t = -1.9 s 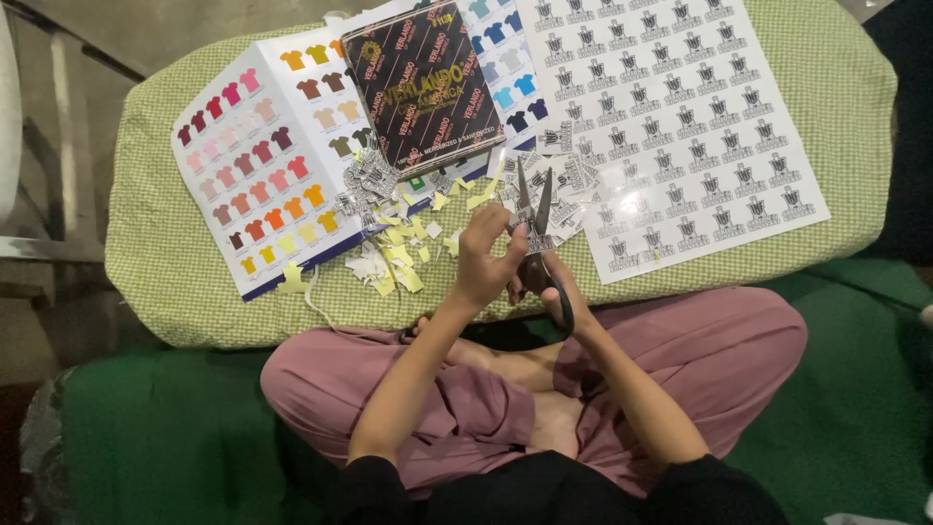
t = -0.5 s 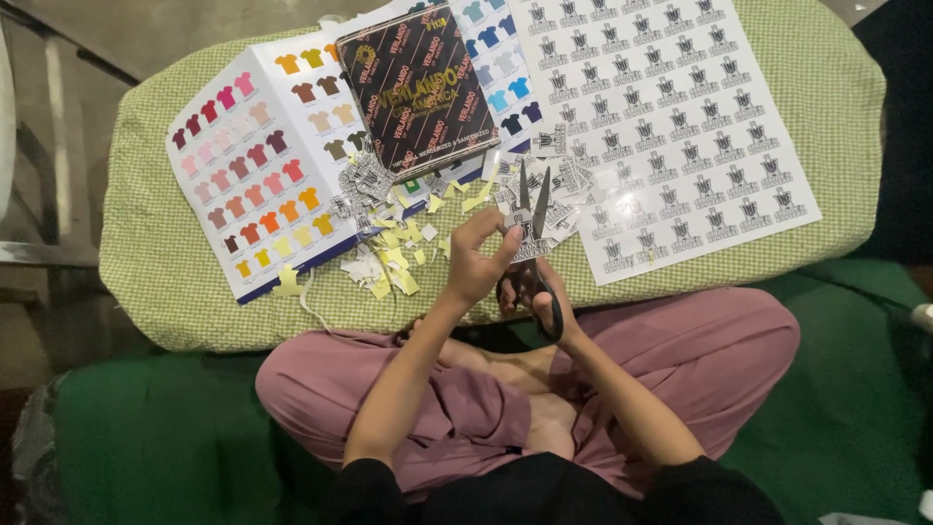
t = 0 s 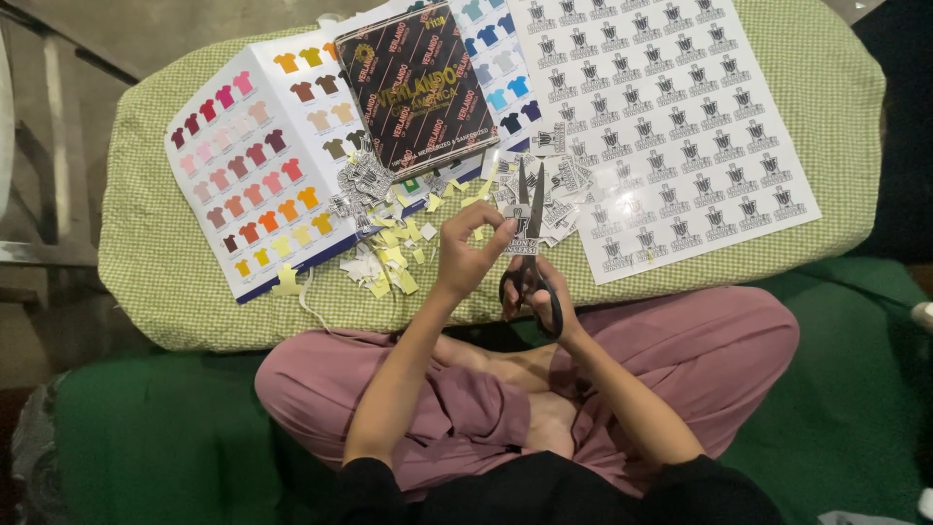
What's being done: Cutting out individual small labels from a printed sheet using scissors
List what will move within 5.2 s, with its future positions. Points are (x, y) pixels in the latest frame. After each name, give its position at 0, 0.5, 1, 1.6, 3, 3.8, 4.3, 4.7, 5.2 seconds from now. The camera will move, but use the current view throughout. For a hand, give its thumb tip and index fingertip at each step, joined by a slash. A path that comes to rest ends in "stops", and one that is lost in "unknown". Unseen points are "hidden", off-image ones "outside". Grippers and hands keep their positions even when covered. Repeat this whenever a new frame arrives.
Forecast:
black-handled scissors: (529, 245) (535, 244) (586, 206) (614, 206) (532, 252) stops
small printed label: (522, 238) (515, 224) (543, 240) (541, 238) (498, 227) stops
left hand: (515, 220)/(503, 240) (505, 212)/(504, 220) (541, 246)/(535, 246) (553, 244)/(555, 251) (517, 225)/(512, 244) (517, 229)/(510, 247) (519, 229)/(511, 248) (520, 228)/(511, 248) (526, 233)/(517, 254)
right hand: (544, 298)/(506, 266) (543, 292)/(516, 260) (549, 242)/(564, 219) (564, 230)/(585, 215) (537, 314)/(513, 273) (547, 311)/(512, 273) (550, 313)/(511, 275) (549, 312)/(509, 273) (558, 312)/(507, 272)

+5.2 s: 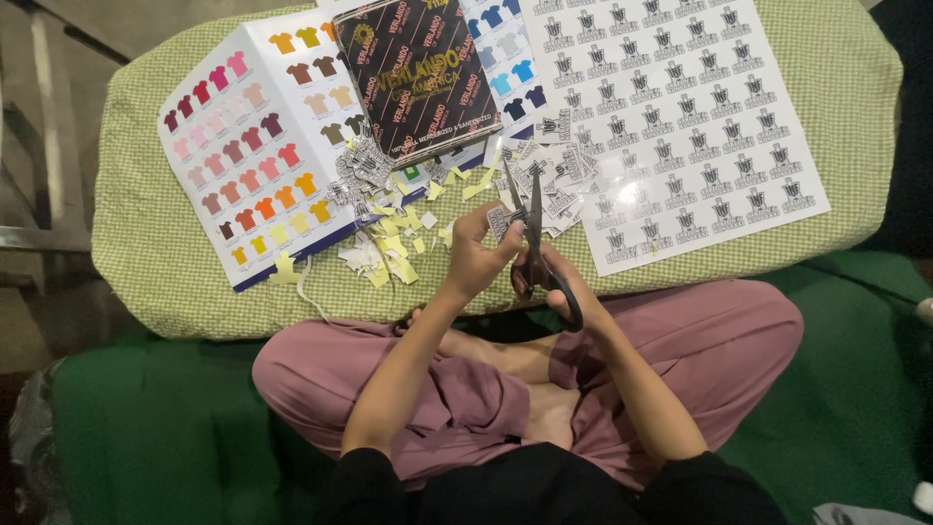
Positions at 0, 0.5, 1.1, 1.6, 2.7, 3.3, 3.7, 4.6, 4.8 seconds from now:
small printed label: (504, 220) (507, 221) (507, 223) (502, 224) (536, 242) (544, 241) (543, 242) (523, 238) (521, 233)
right hand: (560, 304)/(509, 263) (569, 304)/(515, 261) (574, 301)/(515, 256) (571, 303)/(515, 262) (567, 294)/(512, 255) (546, 300)/(518, 237) (546, 299)/(522, 244) (543, 300)/(514, 265) (544, 302)/(517, 267)

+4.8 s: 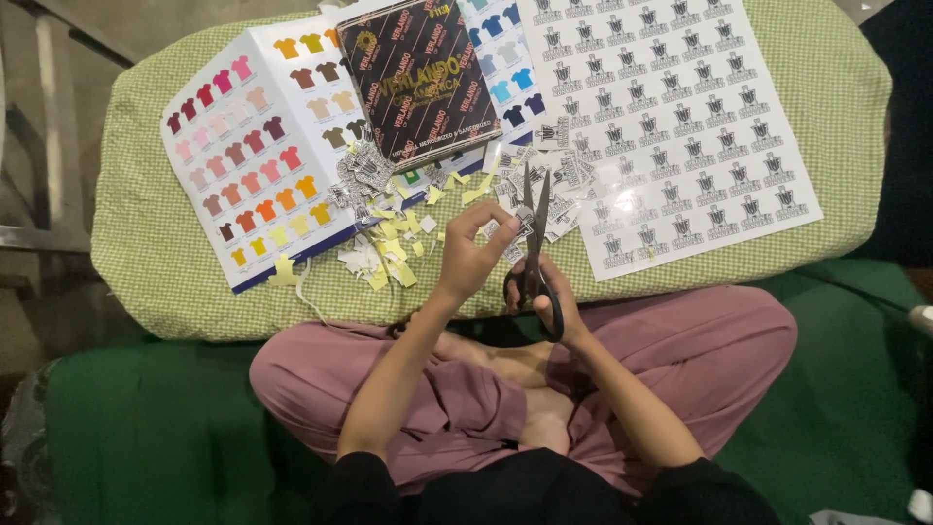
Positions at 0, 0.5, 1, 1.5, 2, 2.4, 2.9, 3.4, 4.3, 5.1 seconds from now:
small printed label: (519, 238) (525, 243) (528, 246) (531, 245) (515, 234) (503, 231) (497, 231) (501, 232) stops
left hand: (517, 221)/(512, 238) (526, 227)/(521, 240) (530, 231)/(523, 244) (530, 227)/(528, 242) (513, 219)/(513, 217) (524, 271)/(507, 195) (511, 225)/(524, 223) (516, 223)/(521, 218) (517, 229)/(522, 228) (523, 230)/(526, 229)
right hand: (542, 306)/(514, 271) (548, 306)/(521, 237) (552, 306)/(529, 239) (559, 312)/(522, 234) (548, 308)/(512, 269) (547, 310)/(512, 270) (536, 315)/(507, 252) (540, 316)/(508, 249) (540, 318)/(509, 251) (553, 303)/(522, 247)

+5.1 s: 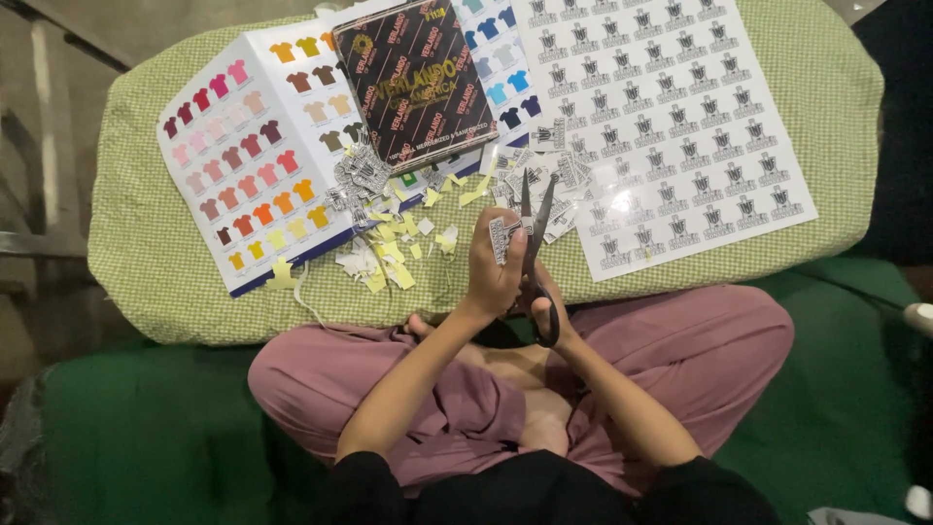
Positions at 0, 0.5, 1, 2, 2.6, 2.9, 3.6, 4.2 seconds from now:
small printed label: (504, 238) (499, 218) (507, 222) (508, 217) (520, 210) stops
left hand: (521, 232)/(524, 230) (514, 220)/(513, 221) (525, 227)/(523, 229) (521, 224)/(516, 226) (517, 216)/(505, 232) stops
right hand: (552, 304)/(520, 248) (544, 312)/(500, 270) (551, 308)/(514, 246) (549, 315)/(502, 271) (551, 312)/(503, 278) (551, 316)/(501, 274) (557, 312)/(505, 280) (553, 310)/(509, 280)

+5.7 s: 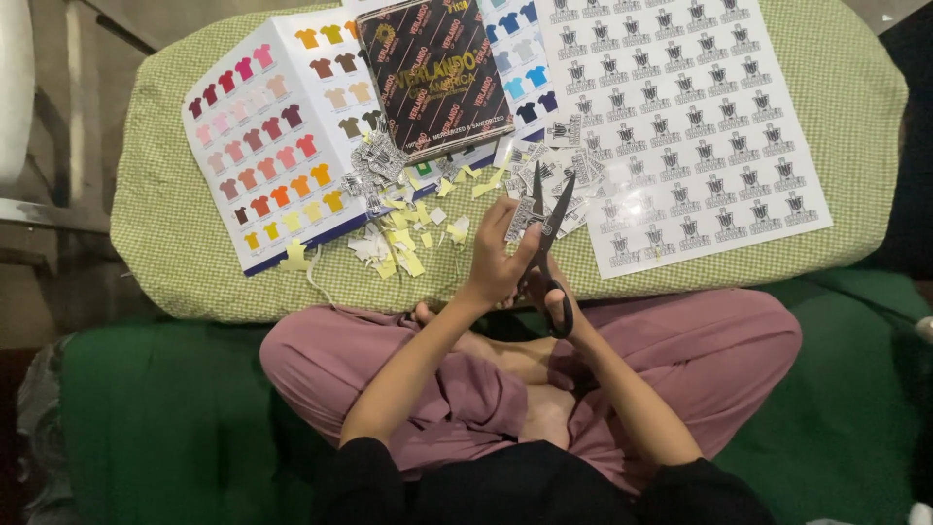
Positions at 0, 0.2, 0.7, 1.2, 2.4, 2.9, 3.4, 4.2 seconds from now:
black-handled scissors: (542, 249) (540, 248) (538, 248) (535, 249) (594, 200) (597, 195) (578, 209) (539, 244)
small printed label: (523, 219) (523, 222) (522, 230) (519, 231) (542, 234) (538, 221) (535, 230) (516, 224)
left hand: (540, 225)/(537, 222) (538, 224)/(539, 226) (540, 231)/(537, 235) (536, 232)/(535, 235) (547, 245)/(535, 243) (538, 225)/(538, 234) (535, 221)/(535, 239) (517, 214)/(513, 226)
right hand: (563, 301)/(523, 237) (557, 302)/(521, 235) (553, 298)/(529, 242) (541, 298)/(525, 246) (551, 235)/(570, 216) (549, 231)/(570, 211) (540, 250)/(556, 228) (526, 287)/(518, 260)

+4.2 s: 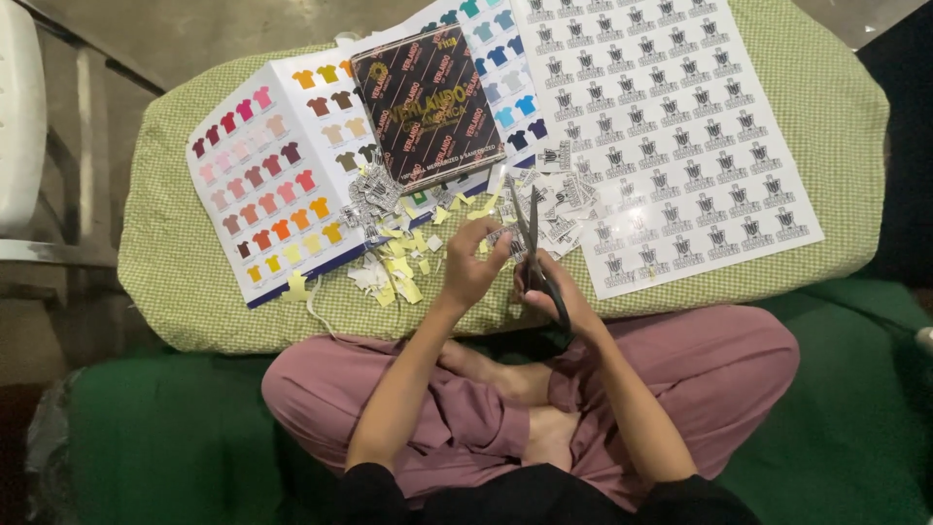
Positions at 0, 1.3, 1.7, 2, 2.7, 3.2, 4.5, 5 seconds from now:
small printed label: (509, 241) (515, 248) (519, 249) (524, 245) (530, 243) (536, 242) (514, 246) (517, 244)
left hand: (509, 231)/(506, 243) (513, 238)/(510, 245) (516, 239)/(514, 248) (520, 242)/(520, 256) (527, 242)/(520, 256) (530, 244)/(522, 257) (519, 236)/(513, 248) (518, 237)/(513, 249)
right hand: (520, 303)/(513, 276) (538, 304)/(513, 255) (538, 307)/(514, 252) (545, 303)/(512, 246) (548, 299)/(527, 252) (554, 297)/(526, 247) (555, 307)/(511, 264) (554, 303)/(513, 271)

